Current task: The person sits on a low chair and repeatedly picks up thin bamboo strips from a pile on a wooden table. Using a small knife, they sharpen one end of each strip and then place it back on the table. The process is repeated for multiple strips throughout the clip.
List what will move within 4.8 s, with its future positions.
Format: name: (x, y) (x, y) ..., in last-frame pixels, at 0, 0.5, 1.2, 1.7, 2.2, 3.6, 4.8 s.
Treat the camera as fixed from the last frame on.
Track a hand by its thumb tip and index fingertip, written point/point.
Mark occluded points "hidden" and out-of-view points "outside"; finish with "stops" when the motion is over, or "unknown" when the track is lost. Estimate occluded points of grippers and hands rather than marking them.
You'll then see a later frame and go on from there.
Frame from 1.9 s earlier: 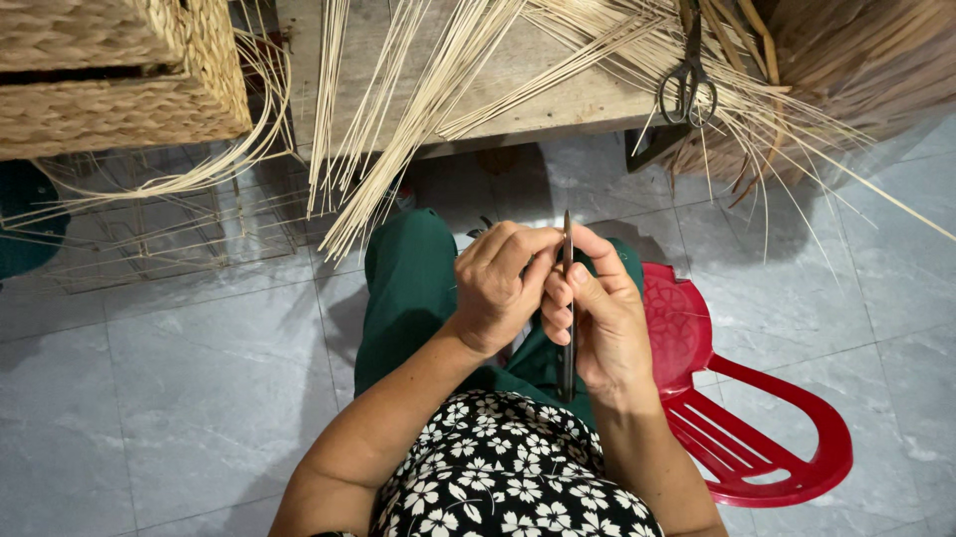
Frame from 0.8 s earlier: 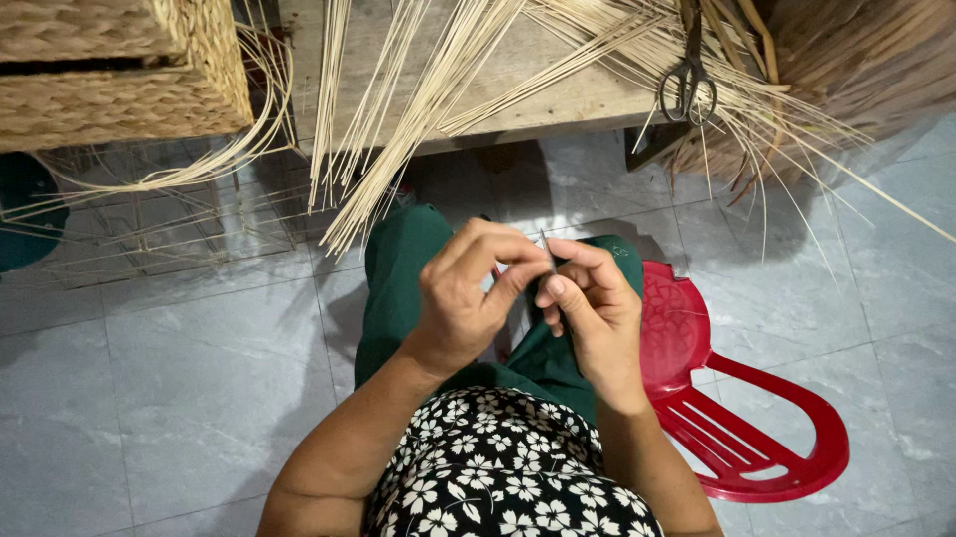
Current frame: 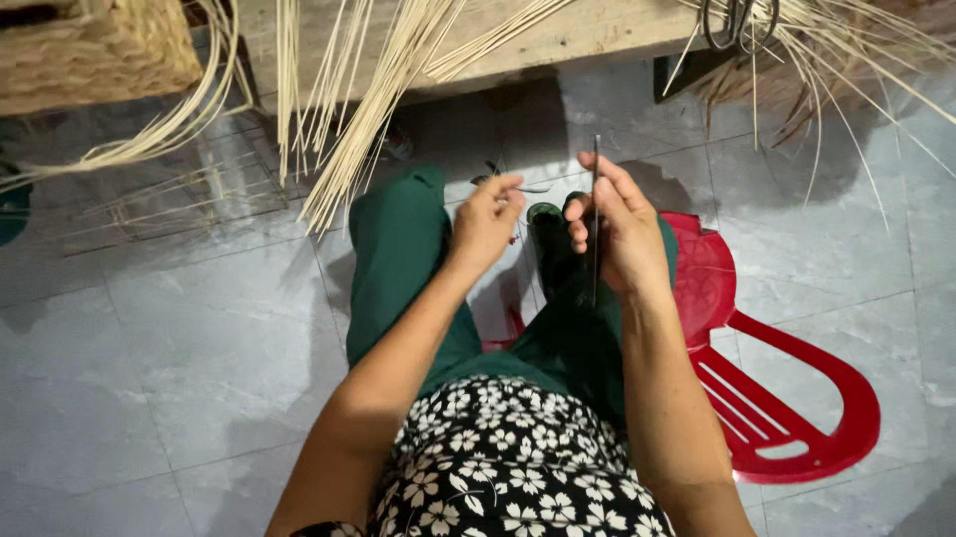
small black-handled knife: (595, 224) (592, 267) (586, 349) (559, 260) (544, 209) hidden (516, 321)
thin bamboo strip: hidden hidden hidden hidden hidden (429, 218) (534, 242)
left hand: (519, 199)/(518, 182) (472, 248)/(468, 238) (443, 265)/(429, 253) (543, 264)/(544, 244) (537, 297)/(534, 295) (403, 293)/(419, 288) (454, 314)/(460, 314)
right hand: (604, 183)/(585, 162) (601, 232)/(579, 218) (600, 328)/(574, 309) (521, 246)/(510, 211) (514, 203)/(510, 197) (675, 190)/(683, 175) (497, 291)/(482, 275)

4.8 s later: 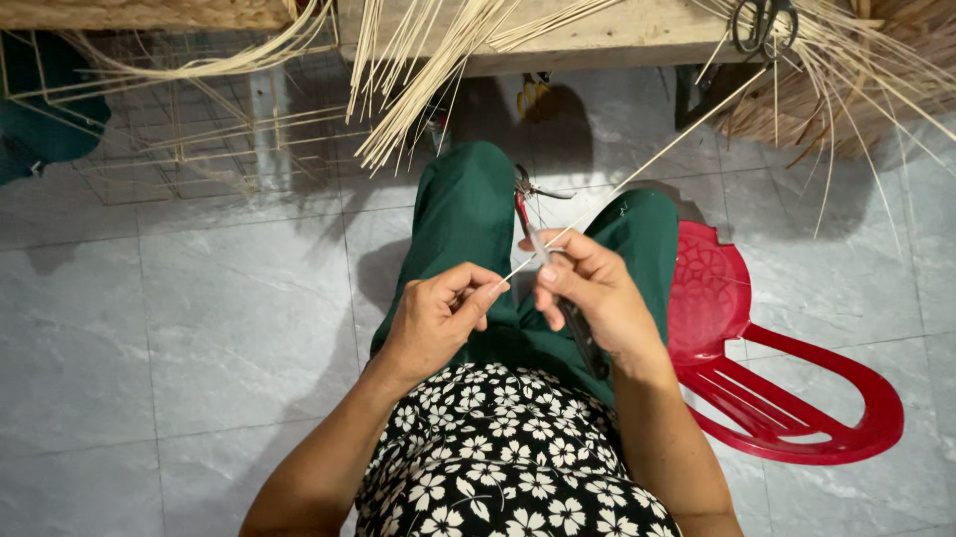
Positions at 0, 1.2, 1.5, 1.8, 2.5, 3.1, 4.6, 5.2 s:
small black-handled knife: (562, 301) (607, 294) (650, 248) (596, 256) (564, 288) (606, 265) (593, 271) (565, 288)
thin bamboo strip: (587, 219) (550, 274) (509, 282) (532, 224) (605, 218) (554, 256) (512, 275) (527, 274)
left hand: (496, 289)/(500, 290) (464, 328)/(466, 323) (425, 332)/(431, 327) (454, 296)/(459, 293) (494, 296)/(495, 292) (473, 313)/(475, 308) (447, 325)/(450, 322) (508, 297)/(508, 287)
right hand: (545, 269)/(528, 251) (594, 254)/(574, 255) (655, 204)/(629, 195) (592, 222)/(569, 211) (553, 257)/(529, 259) (599, 227)/(578, 227) (586, 233)/(564, 221) (551, 259)/(526, 259)

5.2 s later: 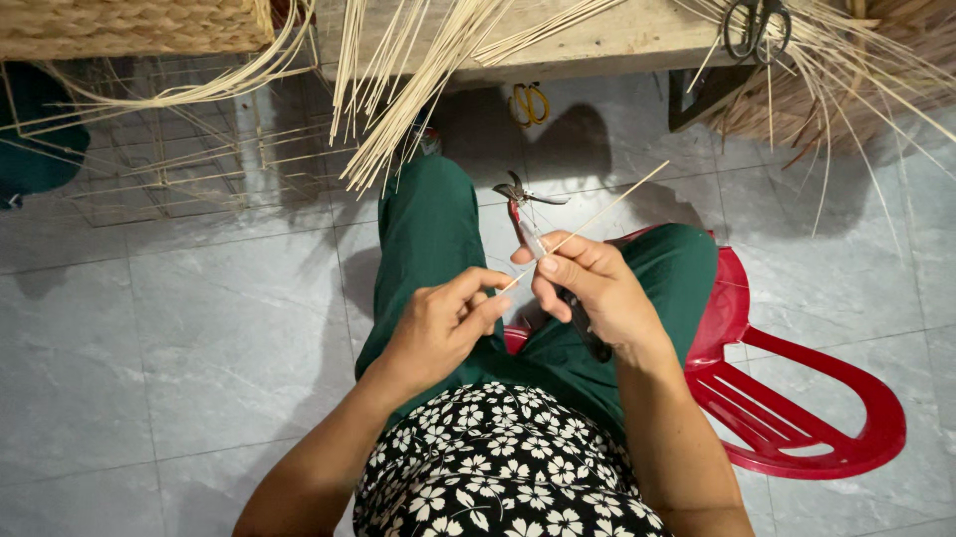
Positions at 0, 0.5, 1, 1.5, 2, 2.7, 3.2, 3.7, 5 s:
small black-handled knife: (562, 288) (571, 290) (661, 255) (578, 282) (585, 281) (666, 253) (595, 266) (582, 284) (559, 287)
thin bamboo strip: (523, 274) (510, 294) (496, 297) (485, 299) (484, 310) (454, 309) (411, 231) (409, 207) (554, 244)
left hand: (504, 299)/(505, 289) (507, 295)/(503, 297) (478, 304)/(475, 309) (488, 298)/(484, 303) (486, 306)/(484, 313) (452, 311)/(450, 316) (415, 230)/(421, 217) (405, 206)/(401, 198) (507, 273)/(505, 272)
right hand: (546, 259)/(522, 260) (555, 260)/(534, 258) (652, 209)/(632, 201) (563, 248)/(539, 242) (575, 249)/(553, 247) (663, 199)/(649, 186) (599, 225)/(581, 216) (582, 259)/(566, 226) (553, 263)/(529, 247)

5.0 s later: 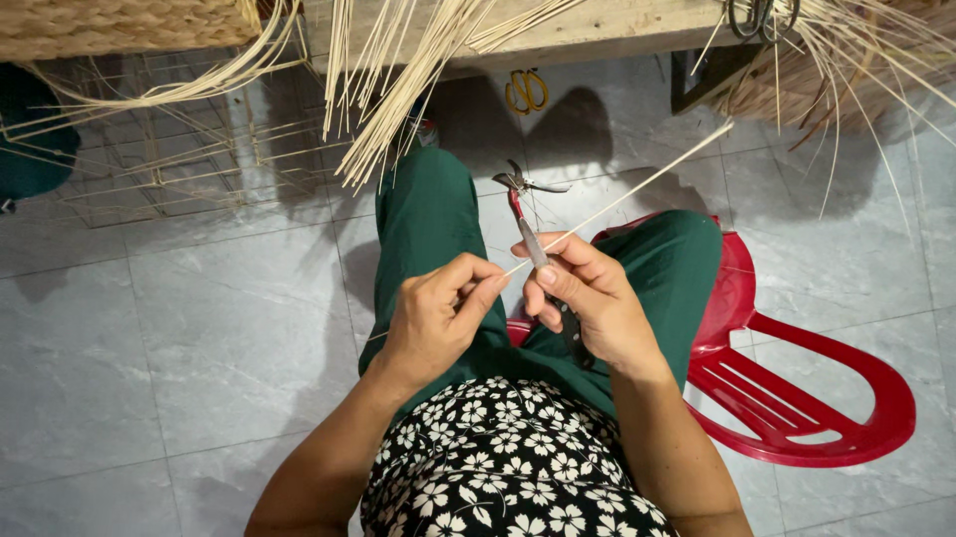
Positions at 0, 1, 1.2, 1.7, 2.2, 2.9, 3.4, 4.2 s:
small black-handled knife: (551, 292) (557, 291) (571, 286) (562, 294) (587, 275) (617, 261) (655, 236) (636, 243)
thin bamboo strip: (545, 249) (519, 283) (511, 290) (492, 294) (482, 308) (480, 313) (442, 298) (437, 218)
left hand: (499, 279)/(497, 277) (478, 308)/(478, 308) (478, 311)/(477, 313) (467, 311)/(465, 312) (468, 317)/(466, 321) (468, 321)/(466, 321) (430, 307)/(431, 315) (417, 248)/(430, 245)
right hand: (545, 268)/(521, 252) (547, 270)/(524, 263) (567, 262)/(545, 250) (554, 266)/(530, 258) (576, 248)/(555, 240) (610, 235)/(591, 222) (654, 199)/(637, 181) (648, 194)/(633, 193)

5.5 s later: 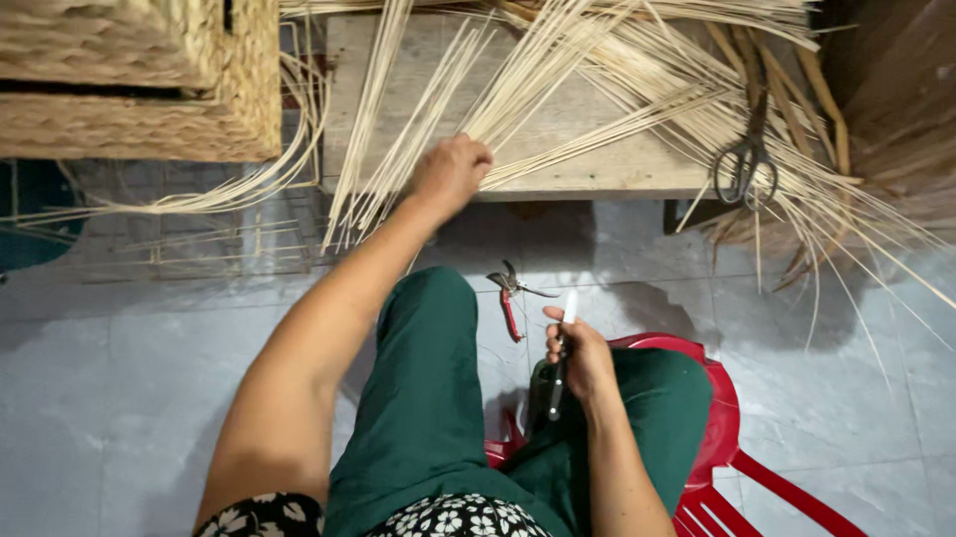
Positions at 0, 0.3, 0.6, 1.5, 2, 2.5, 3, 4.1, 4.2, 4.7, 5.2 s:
small black-handled knife: (563, 354) (557, 355) (559, 355) (555, 367) (540, 385) (534, 389) (544, 385) (636, 383) (634, 384) (531, 441) (496, 451)
thin bamboo strip: hidden hidden hidden (570, 120) (448, 250) (486, 267) (583, 334) (530, 374) (528, 362) (574, 371) (611, 367)
left hand: (483, 164)/(482, 161) (513, 171)/(510, 165) (514, 166)/(509, 163) (500, 204)/(502, 198) (413, 351)/(417, 346) (439, 388)/(444, 376) (463, 422)/(468, 415) (389, 430)/(405, 414) (392, 411)/(411, 402) (417, 409)/(441, 389) (428, 427)/(443, 406)
right hand: (563, 322)/(547, 310) (555, 325)/(538, 313) (556, 326)/(540, 313) (557, 332)/(547, 325) (538, 352)/(528, 345) (533, 356)/(521, 344) (537, 360)/(530, 353) (681, 343)/(657, 345) (680, 346)/(651, 334) (528, 418)/(511, 362) (486, 427)/(459, 405)

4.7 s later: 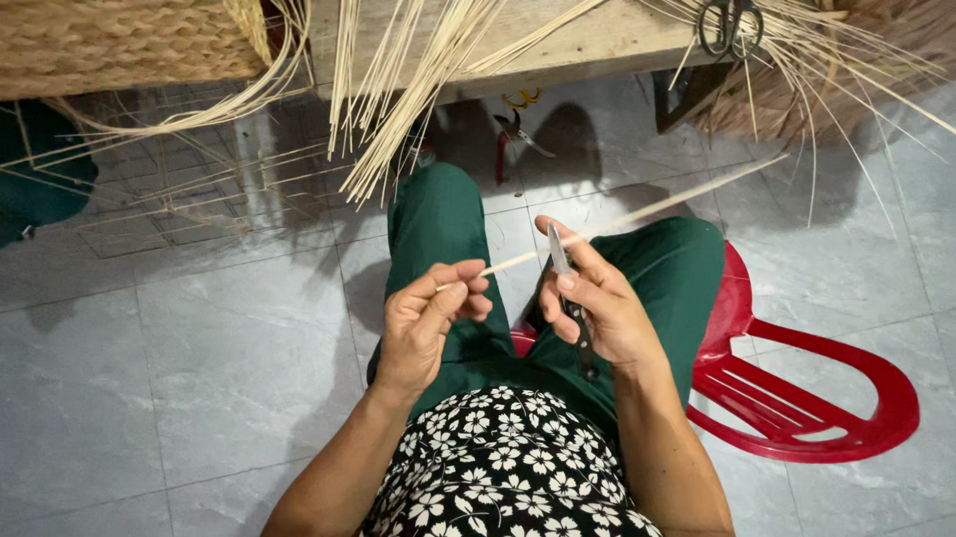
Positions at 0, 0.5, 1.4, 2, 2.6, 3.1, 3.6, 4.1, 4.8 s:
small black-handled knife: (571, 301) (539, 313) (620, 279) (694, 251) (543, 305) (542, 303) (599, 271) (657, 251) (550, 320)
thin bamboo strip: (605, 227) (641, 213) (558, 267) (450, 216) (564, 220) (587, 208) (551, 252) (509, 268) (353, 245)
left hand: (458, 286)/(478, 267) (471, 299)/(482, 283) (423, 335)/(434, 349) (381, 320)/(397, 329) (474, 313)/(494, 325) (485, 303)/(488, 305) (448, 328)/(456, 335) (415, 332)/(425, 339) (462, 247)/(460, 238)
right hand: (566, 276)/(541, 235) (527, 291)/(497, 279) (620, 248)/(592, 233) (695, 210)/(680, 172) (527, 287)/(495, 269) (526, 284)/(495, 264) (589, 243)/(563, 230) (666, 206)/(646, 188) (536, 298)/(506, 275)

